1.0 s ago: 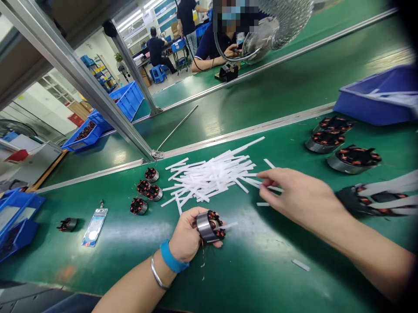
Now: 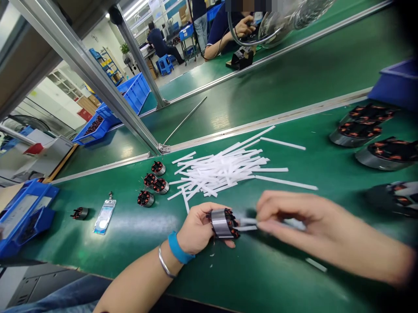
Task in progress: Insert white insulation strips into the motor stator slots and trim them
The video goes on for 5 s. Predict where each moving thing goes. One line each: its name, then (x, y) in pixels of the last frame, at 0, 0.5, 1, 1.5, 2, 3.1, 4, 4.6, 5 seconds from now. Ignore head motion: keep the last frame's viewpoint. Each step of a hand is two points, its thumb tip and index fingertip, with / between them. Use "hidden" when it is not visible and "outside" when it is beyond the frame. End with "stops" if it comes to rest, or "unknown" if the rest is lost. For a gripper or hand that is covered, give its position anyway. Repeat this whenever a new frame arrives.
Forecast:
motor stator with copper windings: (223, 223) (241, 228) (241, 235) (225, 235) (229, 228) (241, 236) (232, 240) (246, 241) (243, 241)
white insulation strip: (251, 228) (264, 225) (264, 228) (263, 232) (253, 241) hidden (284, 270) (276, 277) (271, 283)
white insulation strip: hidden hidden hidden (242, 187) (250, 226) (222, 228) (259, 259) hidden hidden
long white insulation strip: (286, 183) (286, 183) (286, 183) (286, 183) (286, 183) (286, 183) (272, 240) (264, 231) (258, 238)
left hand: (233, 227)/(230, 212) (236, 241)/(240, 211) (231, 240)/(238, 224) (231, 238)/(231, 221) (231, 229)/(236, 216) (235, 236)/(236, 227) (242, 246)/(242, 225) (240, 237)/(241, 230) (235, 246)/(238, 232)
right hand: (259, 213)/(262, 223) (242, 224)/(248, 226) (236, 232)/(247, 238) (246, 192)/(244, 190) (248, 228)/(257, 241) (233, 232)/(249, 243) (260, 238)/(277, 250) (245, 232)/(252, 239) (236, 232)/(249, 245)

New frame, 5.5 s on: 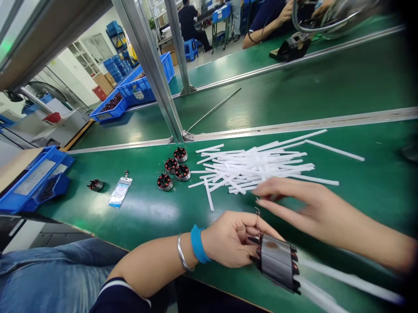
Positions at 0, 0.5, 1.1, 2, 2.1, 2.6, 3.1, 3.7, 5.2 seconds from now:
motor stator with copper windings: (277, 263) (262, 234) (281, 225) (277, 250) (273, 251) (268, 248) (269, 248) (266, 246) (255, 220)
bunch of three motor stators: (178, 165) (178, 165) (178, 165) (178, 165) (178, 165) (173, 163) (172, 162) (171, 162) (395, 169)
white insulation strip: (320, 297) (327, 277) hidden hidden hidden hidden hidden hidden hidden
long white insulation strip: (349, 279) (337, 256) (350, 247) (353, 283) (355, 303) hidden hidden hidden hidden
white insulation strip: hidden (256, 181) (314, 225) (310, 251) (317, 251) hidden hidden hidden hidden
left hand: (291, 271)/(278, 242) (283, 245)/(272, 223) (277, 236)/(274, 211) (265, 250)/(269, 236) (266, 251)/(276, 240) (258, 246)/(272, 233) (257, 235)/(274, 226) (257, 234)/(269, 227) (277, 221)/(266, 208)
right hand: (257, 200)/(250, 201) (273, 187)/(263, 187) (292, 220)/(298, 230) (283, 242)/(304, 253) (293, 222)/(284, 220) (177, 196)/(164, 159) (170, 174)/(169, 159) (171, 173)/(169, 162) unknown

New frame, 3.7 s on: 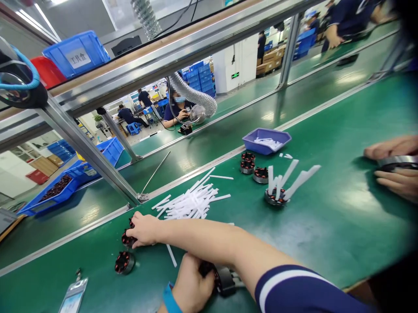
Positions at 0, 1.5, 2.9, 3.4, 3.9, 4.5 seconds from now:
motor stator with copper windings: (222, 279) (200, 255) (144, 228) (161, 238) (179, 247) (198, 256)
bunch of three motor stators: (131, 233) (240, 189) stops
bunch of white insulation strips: (191, 202) (191, 202) (180, 165) hidden hidden hidden
white insulation strip: hidden hidden hidden (241, 257) (241, 257) (219, 241)
left hand: (213, 271)/(217, 258) (207, 247)/(206, 241) (135, 238)/(138, 231) unknown
right hand: (132, 245)/(129, 233) (349, 70)/(347, 69) (196, 170)/(191, 168) unknown

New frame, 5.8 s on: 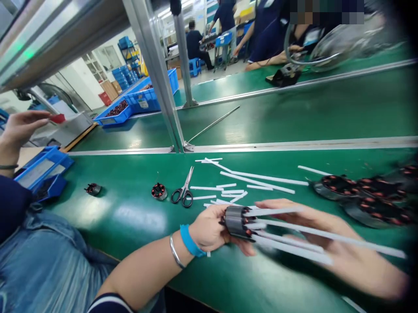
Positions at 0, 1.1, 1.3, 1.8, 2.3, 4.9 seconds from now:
motor stator with copper windings: (159, 191) (161, 191) (159, 189) (220, 202) (249, 226) (221, 221)
white insulation strip: hidden hidden hidden (263, 212) (235, 219) (258, 242)
left hand: (253, 233)/(256, 226) (165, 206)/(164, 180) (167, 196)/(163, 184) (224, 200)/(201, 165) (249, 238)/(251, 208) (234, 227)/(238, 215)

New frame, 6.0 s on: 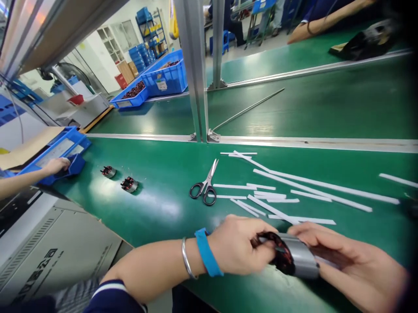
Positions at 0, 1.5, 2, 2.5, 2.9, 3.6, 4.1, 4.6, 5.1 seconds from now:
motor stator with copper windings: (294, 256) (239, 202) (283, 242) (289, 257) (288, 262) (277, 241) (284, 243) (288, 251) (295, 268)
white insulation strip: hidden (282, 224) (347, 285) (332, 292) outside (346, 285) hidden hidden hidden
white insulation strip: hidden (282, 203) (355, 268) (260, 236) (349, 298) hidden hidden hidden hidden
white insulation strip: (304, 219) (304, 219) (304, 219) (304, 219) (304, 219) (347, 254) (315, 247) hidden hidden
left hand: (274, 251)/(287, 243) (257, 206)/(250, 193) (274, 246)/(290, 230) (273, 251)/(288, 243) (279, 264)/(291, 246) (289, 246)/(289, 229) (306, 246)/(282, 225) (277, 246)/(284, 239) (292, 266)/(289, 248)
right hand: (291, 250)/(295, 256) (302, 211)/(290, 212) (332, 266)/(348, 282) (295, 251)/(306, 267) (304, 247)/(326, 261) (325, 254)/(327, 264) (313, 251)/(308, 250) (305, 251)/(302, 258) (304, 260)/(322, 281)

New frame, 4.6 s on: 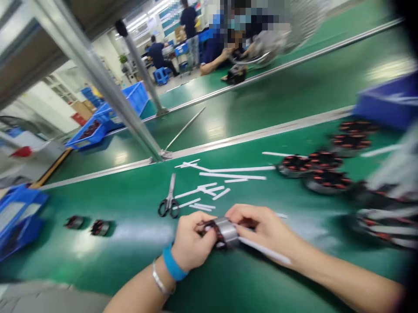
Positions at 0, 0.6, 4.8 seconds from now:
motor stator with copper windings: (223, 233) (223, 245) (177, 198)
left hand: (218, 233)/(222, 225) (216, 244)/(223, 231) (185, 200)/(180, 190)
right hand: (227, 228)/(231, 234) (221, 236)/(241, 246) unknown

